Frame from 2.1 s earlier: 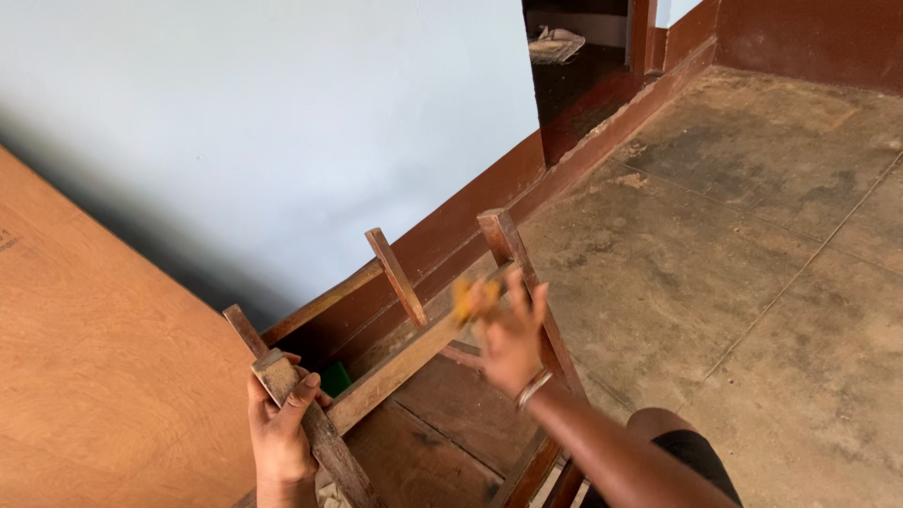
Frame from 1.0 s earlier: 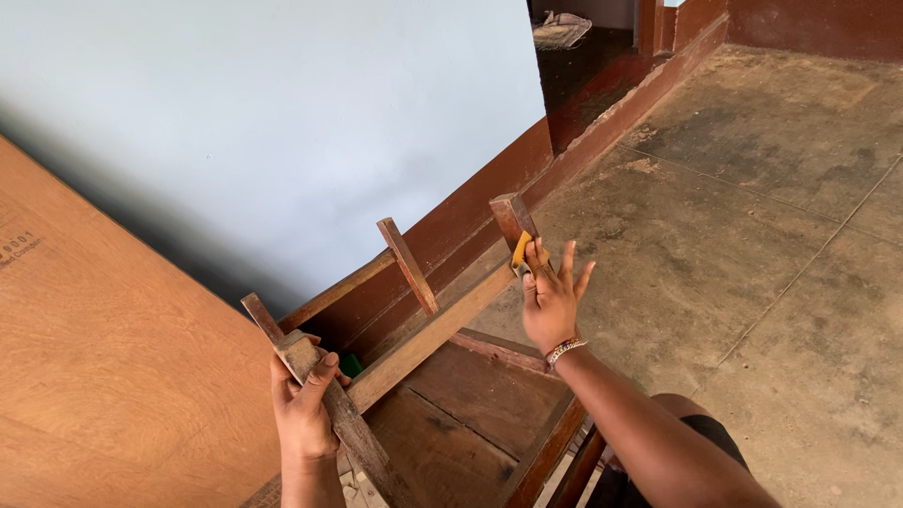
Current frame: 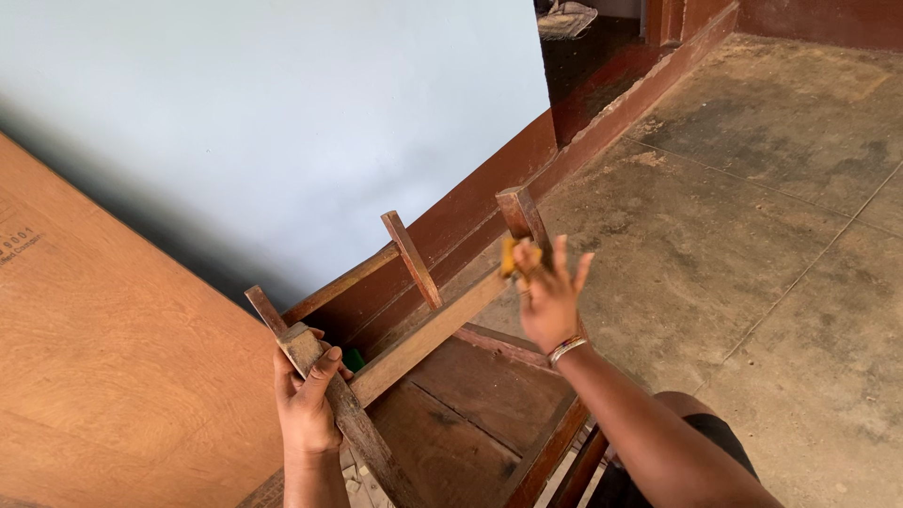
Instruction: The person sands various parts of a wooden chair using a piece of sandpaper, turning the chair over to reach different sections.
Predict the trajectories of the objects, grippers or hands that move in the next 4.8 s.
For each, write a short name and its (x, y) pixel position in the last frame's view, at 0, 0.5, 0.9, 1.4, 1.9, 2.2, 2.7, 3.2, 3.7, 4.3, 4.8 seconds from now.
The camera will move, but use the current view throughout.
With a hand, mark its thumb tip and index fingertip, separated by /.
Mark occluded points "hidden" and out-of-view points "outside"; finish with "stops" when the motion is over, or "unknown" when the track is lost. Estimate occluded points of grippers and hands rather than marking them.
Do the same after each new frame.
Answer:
yellow folded sandpaper: (518, 258) (386, 389) (452, 321) (469, 312) (426, 345) (530, 259) (372, 385) (540, 253) (373, 369) (533, 245) (372, 381)
left hand: (336, 349)/(315, 333) (348, 347)/(324, 331) (343, 352)/(319, 336) (337, 353)/(314, 335) (336, 354)/(316, 336) (338, 352)/(316, 335) (344, 340)/(320, 319) (348, 320)/(323, 300) (342, 327)/(317, 306) (347, 330)/(323, 310) (343, 338)/(321, 317)
right hand: (521, 275)/(510, 246) (391, 382)/(372, 371) (456, 333)/(441, 306) (462, 323)/(461, 299) (439, 342)/(413, 329) (536, 274)/(534, 245) (380, 401)/(361, 376) (541, 268)/(542, 240) (387, 384)/(360, 364) (531, 266)/(529, 239) (390, 386)/(363, 374)

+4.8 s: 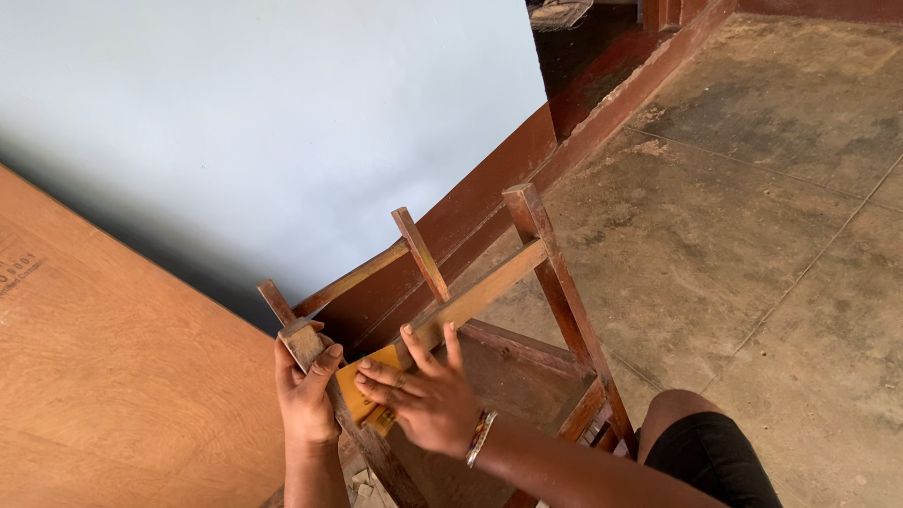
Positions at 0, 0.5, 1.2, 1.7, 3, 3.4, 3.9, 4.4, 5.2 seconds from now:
wooden chair: (460, 381) (452, 383) (454, 383) (464, 375) (472, 421) (469, 420) (462, 426) (467, 419) (471, 414)
yellow folded sandpaper: (368, 388) (525, 247) (441, 319) (570, 238) (665, 363) (658, 364) (624, 327) (615, 351) (466, 436)
left hand: (338, 346)/(315, 325) (339, 347)/(314, 327) (339, 345)/(314, 326) (338, 307)/(317, 284) (336, 462)/(314, 428) (291, 452)/(330, 443) (296, 442)/(331, 441) (327, 438)/(349, 425) (340, 428)/(356, 419)
right hand: (388, 391)/(358, 381) (529, 263)/(529, 238) (454, 325)/(431, 302) (572, 249)/(560, 260) (663, 379)/(652, 401) (653, 377)/(642, 398) (627, 344)/(627, 321) (641, 386)/(612, 349) (476, 453)/(457, 434)

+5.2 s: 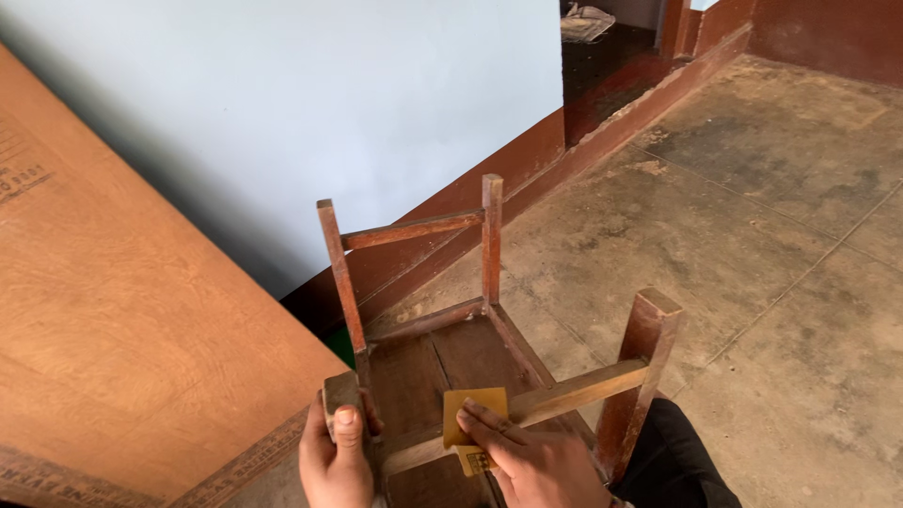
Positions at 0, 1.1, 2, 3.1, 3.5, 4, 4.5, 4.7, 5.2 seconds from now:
wooden chair: (477, 402) (480, 403) (472, 414) (464, 413) (458, 409) (458, 410) (462, 405) stops
yellow folded sandpaper: (476, 425) (458, 431) (418, 449) (406, 462) (546, 410) (480, 428) (530, 407) (597, 377) (422, 456)
left hand: (348, 399)/(360, 391) (340, 404)/(346, 378) (352, 408)/(348, 363) (332, 420)/(331, 371) (314, 429)/(338, 390) (326, 419)/(325, 374) (309, 428)/(312, 378) (315, 423)/(321, 374) (355, 414)/(339, 365)
right hand: (483, 442)/(467, 422) (469, 438)/(468, 434) (436, 479)/(415, 431) (424, 491)/(404, 441) (577, 419)/(545, 378) (506, 429)/(481, 401) (562, 416)/(523, 383) (627, 387)/(597, 354) (438, 457)/(429, 420)

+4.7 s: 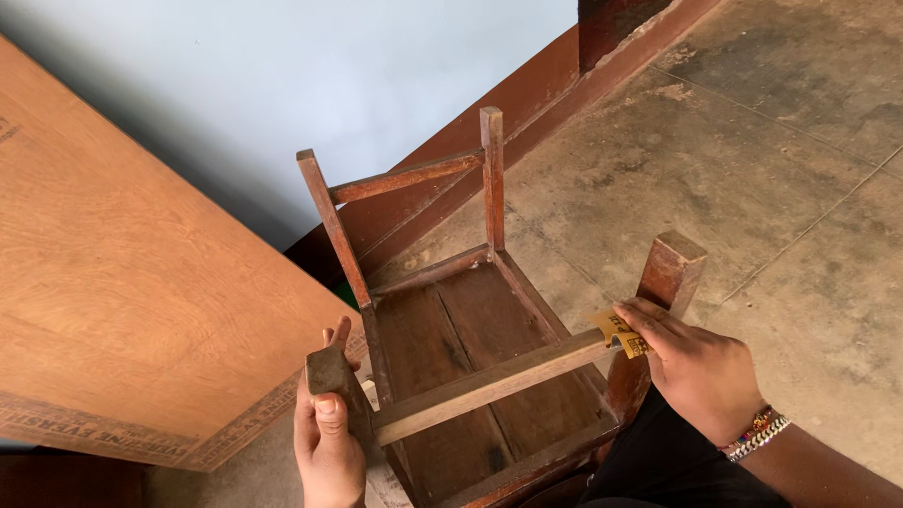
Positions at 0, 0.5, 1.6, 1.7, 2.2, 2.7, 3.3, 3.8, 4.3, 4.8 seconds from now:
wooden chair: (483, 360) (486, 364) (478, 369) (478, 380) (486, 366) (487, 367) (483, 361) (492, 376) (471, 385) (459, 390)
yellow folded sandpaper: (624, 330) (440, 414) (426, 423) (410, 433) (623, 348) (473, 411) (626, 345) (622, 329) (471, 361) (472, 396)
left hand: (326, 387)/(330, 334) (368, 377)/(348, 325) (346, 395)/(336, 342) (343, 395)/(336, 346) (337, 396)/(336, 346) (340, 393)/(339, 345) (333, 403)/(338, 360) (346, 378)/(329, 317) (290, 379)/(281, 325) (305, 417)/(308, 343)
right hand: (657, 340)/(624, 307) (457, 415)/(446, 378) (436, 427)/(432, 395) (415, 442)/(406, 407) (645, 350)/(616, 324) (499, 434)/(473, 400) (629, 350)/(596, 324) (644, 333)/(617, 301) (490, 346)/(468, 333) (494, 384)/(465, 368)

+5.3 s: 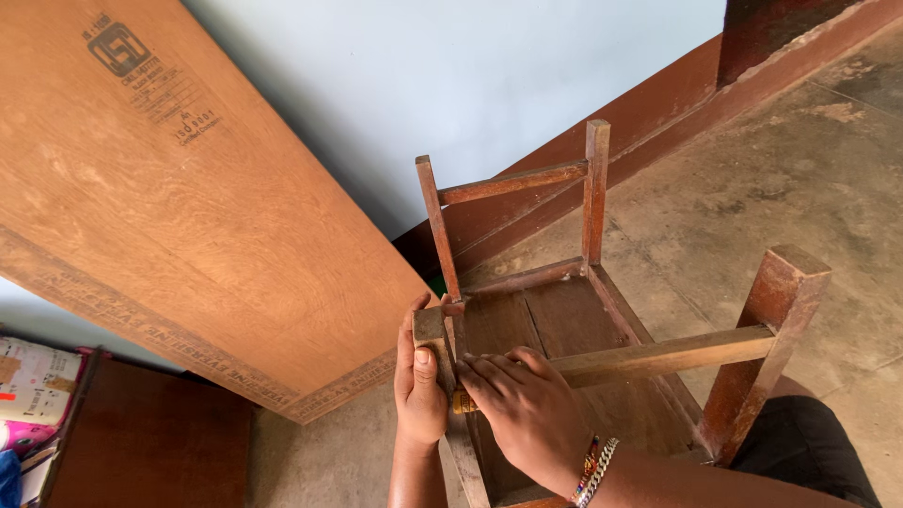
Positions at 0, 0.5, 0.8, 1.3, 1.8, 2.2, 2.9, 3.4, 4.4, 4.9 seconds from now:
wooden chair: (562, 371) (566, 361) (579, 359) (587, 357) (587, 353) (582, 351) (576, 356) (570, 363) (569, 361) (573, 353)
yellow folded sandpaper: (466, 392) (512, 335) (456, 343) (446, 369) (454, 351) (458, 347) (441, 352) (443, 359) (438, 362) (429, 319)
left hand: (422, 347)/(425, 296) (412, 362)/(429, 311) (410, 362)/(422, 311) (404, 370)/(422, 317) (401, 370)/(422, 317) (394, 367)/(415, 319) (404, 365)/(420, 311) (408, 369)/(423, 311) (405, 361)/(419, 305) (404, 356)/(415, 300)
right hand: (484, 393)/(467, 367) (533, 333)/(524, 329) (458, 360)/(457, 335) (424, 384)/(437, 323) (440, 368)/(439, 341) (451, 358)/(457, 311) (449, 340)/(458, 326) (452, 361)/(455, 339) (443, 350)/(449, 336) (436, 319)/(442, 313)

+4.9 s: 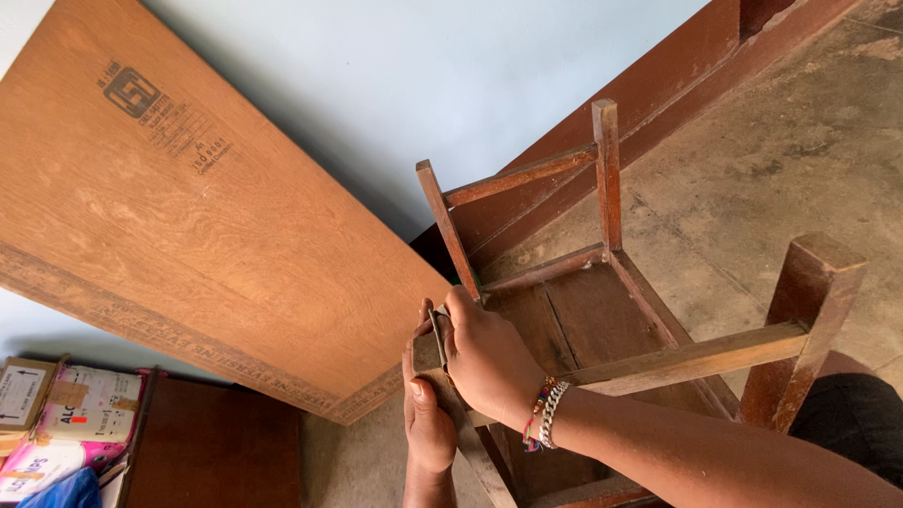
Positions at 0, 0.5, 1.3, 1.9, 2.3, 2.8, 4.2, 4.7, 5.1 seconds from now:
wooden chair: (588, 363) (587, 364) (600, 371) (631, 370) (637, 371) (628, 363) (601, 348) (583, 350) (591, 358)
yellow folded sandpaper: (440, 336) (449, 367) (451, 351) (468, 381) (470, 353) (597, 484) (553, 375) (688, 306) (671, 306)
left hand: (415, 377)/(426, 318) (410, 380)/(418, 318) (411, 371)/(427, 315) (427, 344)/(441, 302) (429, 350)/(440, 308) (442, 362)/(447, 322) (421, 373)/(450, 353) (491, 428)/(477, 408) (486, 425)/(430, 426)
right hand: (447, 335)/(453, 329) (459, 364)/(458, 334) (454, 357)/(460, 344) (471, 343)/(473, 325) (480, 356)/(484, 353) (591, 463)/(592, 459) (548, 363)/(547, 342) (699, 287)/(708, 288) (684, 279)/(691, 274)

